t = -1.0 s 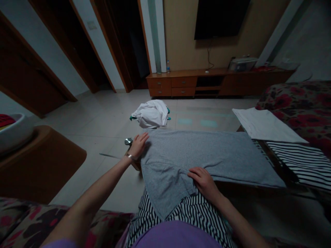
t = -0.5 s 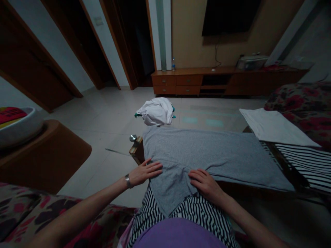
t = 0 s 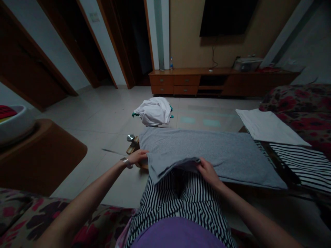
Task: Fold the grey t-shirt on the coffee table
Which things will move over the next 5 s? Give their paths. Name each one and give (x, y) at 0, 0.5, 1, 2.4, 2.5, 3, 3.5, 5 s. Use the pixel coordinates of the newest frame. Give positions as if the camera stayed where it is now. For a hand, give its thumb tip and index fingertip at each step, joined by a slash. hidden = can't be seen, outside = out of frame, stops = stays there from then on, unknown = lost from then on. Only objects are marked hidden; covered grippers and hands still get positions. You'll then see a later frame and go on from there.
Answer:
grey t-shirt: (202, 153) (201, 151) (199, 150) (201, 151) (201, 151) (197, 150) (195, 149) (192, 148)
left hand: (151, 158)/(150, 162) (152, 159)/(148, 158) (151, 155)/(149, 153) (150, 154)/(148, 150) (150, 154)/(148, 149) (152, 156)/(151, 150) (148, 160)/(157, 155) (182, 168)/(190, 161)
right hand: (195, 165)/(193, 167) (195, 160)/(198, 163) (198, 165)/(198, 156) (173, 140)/(174, 137) (175, 140)/(176, 136) (191, 171)/(187, 160) (194, 171)/(190, 167) (198, 172)/(197, 173)

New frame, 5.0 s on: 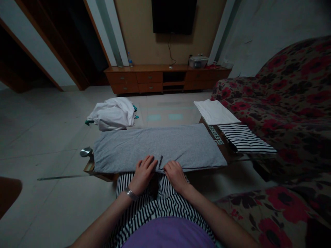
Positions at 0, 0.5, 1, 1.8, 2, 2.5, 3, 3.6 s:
left hand: (150, 171)/(158, 161) (152, 170)/(162, 162) (159, 171)/(163, 170) (158, 171)/(163, 170) (159, 170)/(163, 170) (159, 171)/(164, 170) (162, 171)/(162, 161) (167, 130)/(165, 128)
right hand: (166, 170)/(165, 171) (165, 174)/(163, 173) (197, 168)/(192, 167) (203, 170)/(200, 170) (217, 170)/(214, 166) (222, 166)/(221, 165) (226, 160)/(228, 157) (217, 157)/(223, 159)

